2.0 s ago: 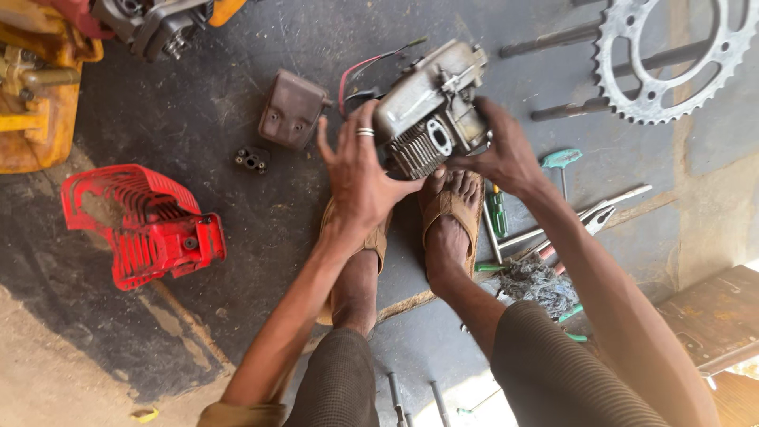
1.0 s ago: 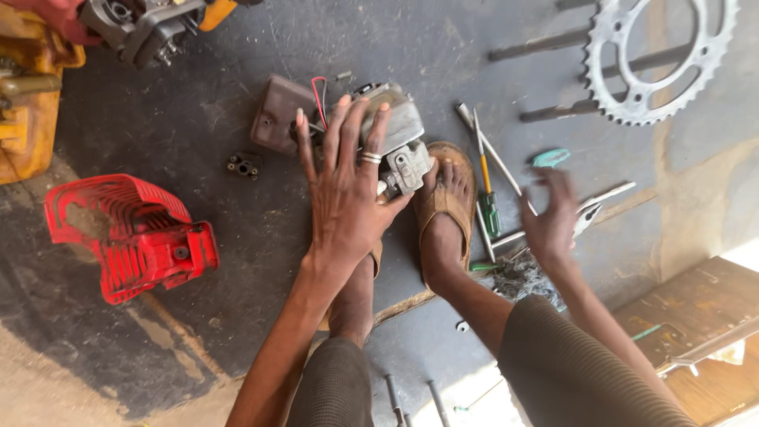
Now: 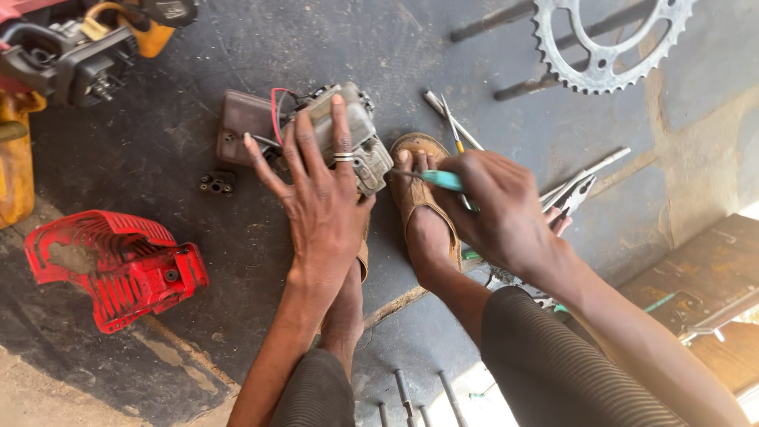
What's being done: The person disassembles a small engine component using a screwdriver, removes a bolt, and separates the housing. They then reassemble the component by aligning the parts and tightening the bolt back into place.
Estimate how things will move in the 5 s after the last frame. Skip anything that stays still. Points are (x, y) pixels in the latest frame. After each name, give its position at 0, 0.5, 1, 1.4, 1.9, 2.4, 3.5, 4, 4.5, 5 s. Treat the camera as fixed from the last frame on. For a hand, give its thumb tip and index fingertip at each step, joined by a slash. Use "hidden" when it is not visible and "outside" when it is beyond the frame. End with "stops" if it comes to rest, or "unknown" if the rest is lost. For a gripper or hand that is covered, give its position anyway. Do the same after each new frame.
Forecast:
teal T-handle wrench: (439, 179) (411, 160) (401, 182) (401, 196) (402, 186) (417, 175) (399, 193) (378, 197) (407, 184) (359, 188)
left hand: (378, 200)/(332, 101) (377, 194)/(341, 101) (379, 194)/(335, 100) (359, 164)/(329, 100) (391, 166)/(349, 97) (408, 186)/(400, 142) (396, 185)/(401, 178) (396, 187)/(386, 192) (391, 196)/(393, 190) (375, 184)/(373, 164)
right hand: (429, 185)/(442, 173) (412, 178)/(424, 161) (409, 192)/(416, 174) (410, 212)/(374, 192) (388, 236)/(355, 201) (404, 219)/(343, 224) (421, 228)/(394, 175) (422, 221)/(393, 191) (418, 224)/(396, 202) (398, 231)/(368, 212)

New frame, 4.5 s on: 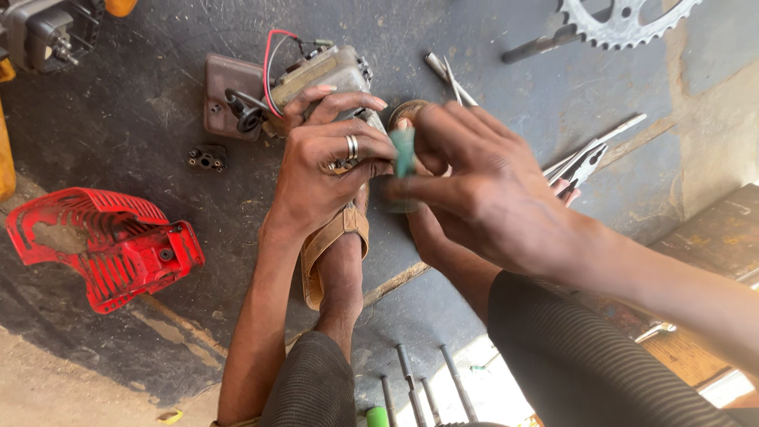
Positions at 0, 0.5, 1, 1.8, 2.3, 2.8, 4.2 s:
small grey metal engine block: (327, 101) (323, 110) (351, 81) (362, 85) stops
teal T-handle wrench: (403, 160) (353, 166) (371, 166) (402, 167) (393, 160) (407, 167) (406, 173)
left hand: (386, 174)/(388, 167) (369, 161)/(366, 138) (405, 134)/(412, 108) (397, 158)/(405, 156) (399, 150)/(409, 152) (399, 156)/(406, 149) (401, 165)/(417, 152)
right hand: (415, 207)/(389, 183) (393, 215)/(358, 195) (407, 212)/(375, 145) (445, 198)/(426, 179) (442, 197)/(423, 146) (442, 196)/(411, 146) (404, 162)/(397, 136)

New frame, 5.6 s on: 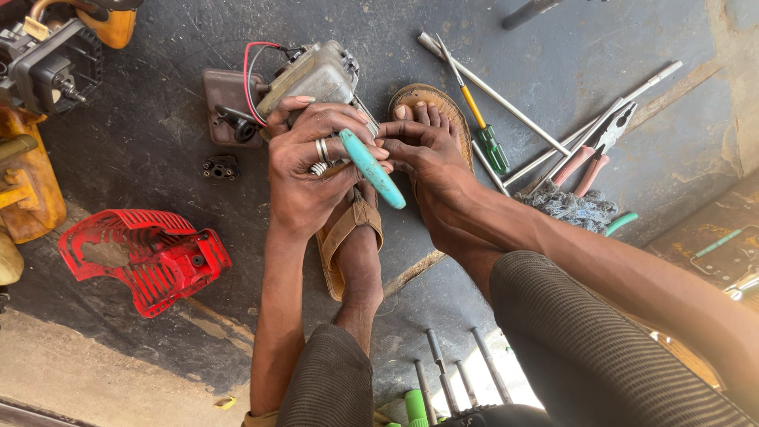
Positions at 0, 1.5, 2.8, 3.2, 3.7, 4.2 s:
small grey metal engine block: (318, 95) (279, 98) (310, 141) (308, 140) stops
teal T-handle wrench: (372, 167) (334, 108) (347, 142) (350, 136) (341, 153) (370, 170)
left hand: (384, 166)/(383, 152) (356, 144)/(350, 128) (378, 194)/(309, 94) (378, 190)/(297, 90) (383, 194)/(296, 93) (377, 194)/(304, 97)
right hand: (384, 144)/(376, 137) (456, 59)/(455, 24) (351, 161)/(328, 122) (356, 160)/(345, 125) (362, 162)/(346, 140) (403, 184)/(358, 181)

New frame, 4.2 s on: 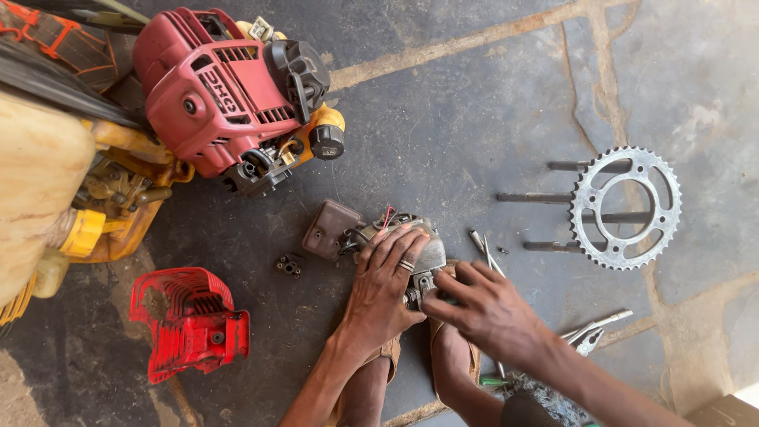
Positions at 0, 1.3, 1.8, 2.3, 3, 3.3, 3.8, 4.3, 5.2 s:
small grey metal engine block: (406, 255) (402, 259) (402, 253) (403, 253) (402, 251) (403, 250) (413, 251) (426, 248) (431, 242)
teal T-handle wrench: (436, 293) (442, 279) (461, 260) (449, 272) (453, 291) (462, 278) (449, 277) (460, 278) (454, 285)
left hand: (431, 313)/(425, 233) (441, 279)/(437, 267) (440, 269)/(449, 268) (442, 278)/(453, 273) (440, 283)/(439, 270) (439, 281)/(452, 271) (446, 279)/(453, 263) (458, 281)/(467, 274) (453, 282)/(469, 272)
right hand: (454, 312)/(428, 298) (444, 302)/(457, 244) (471, 287)/(460, 284) (485, 275)/(490, 255) (489, 257)/(507, 233) (485, 258)/(496, 232) (484, 256)/(490, 234) (484, 254)/(489, 232) (478, 265)/(481, 240)

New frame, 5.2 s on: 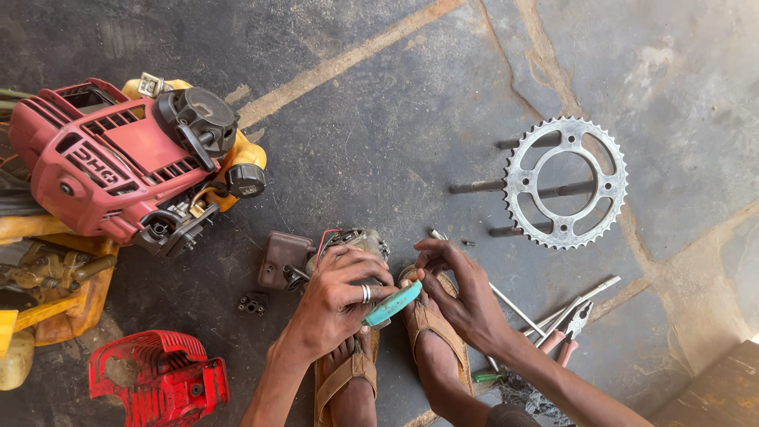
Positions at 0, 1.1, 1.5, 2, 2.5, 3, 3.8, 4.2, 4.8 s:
teal T-handle wrench: (393, 304) (394, 294) (394, 291) (398, 292) (390, 294) (353, 290) (355, 270) (346, 268) (356, 265)
left hand: (386, 302)/(400, 289) (388, 290)/(390, 284) (394, 291)/(385, 281) (395, 295)/(390, 282) (389, 296)/(389, 286) (380, 300)/(368, 285) (377, 292)/(369, 273) (374, 289)/(367, 271) (379, 286)/(373, 267)
right hand: (416, 276)/(417, 249) (415, 284)/(412, 256) (396, 282)/(384, 265) (394, 281)/(376, 273) (400, 273)/(390, 265) (389, 275)/(382, 277) (388, 269)/(382, 270) (402, 264)/(400, 258) (390, 272)/(396, 254)

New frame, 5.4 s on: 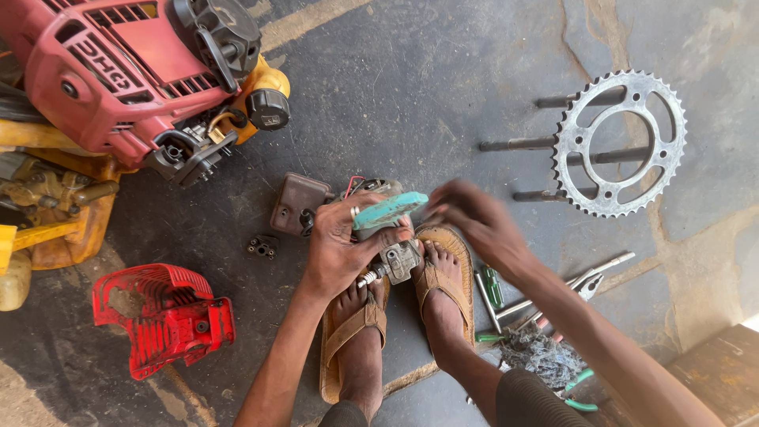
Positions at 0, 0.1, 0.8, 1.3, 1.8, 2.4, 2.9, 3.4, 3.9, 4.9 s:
teal T-handle wrench: (390, 211) (394, 212) (450, 244) (441, 257) (443, 254) (439, 250) (429, 261) (424, 264) (411, 275) (484, 331)
left hand: (411, 239)/(409, 217) (416, 240)/(414, 220) (419, 230)/(419, 216) (419, 228)/(419, 216) (418, 227)/(418, 217) (410, 229)/(412, 217) (408, 226)/(410, 214) (409, 226)/(410, 216) (407, 226)/(408, 216) (385, 274)/(425, 219)
right hand: (435, 211)/(428, 197) (446, 231)/(444, 190) (463, 254)/(463, 230) (453, 267)/(446, 248) (454, 269)/(450, 244) (454, 263)/(448, 239) (445, 272)/(434, 252) (445, 288)/(431, 256) (444, 294)/(416, 256) (487, 328)/(487, 304)

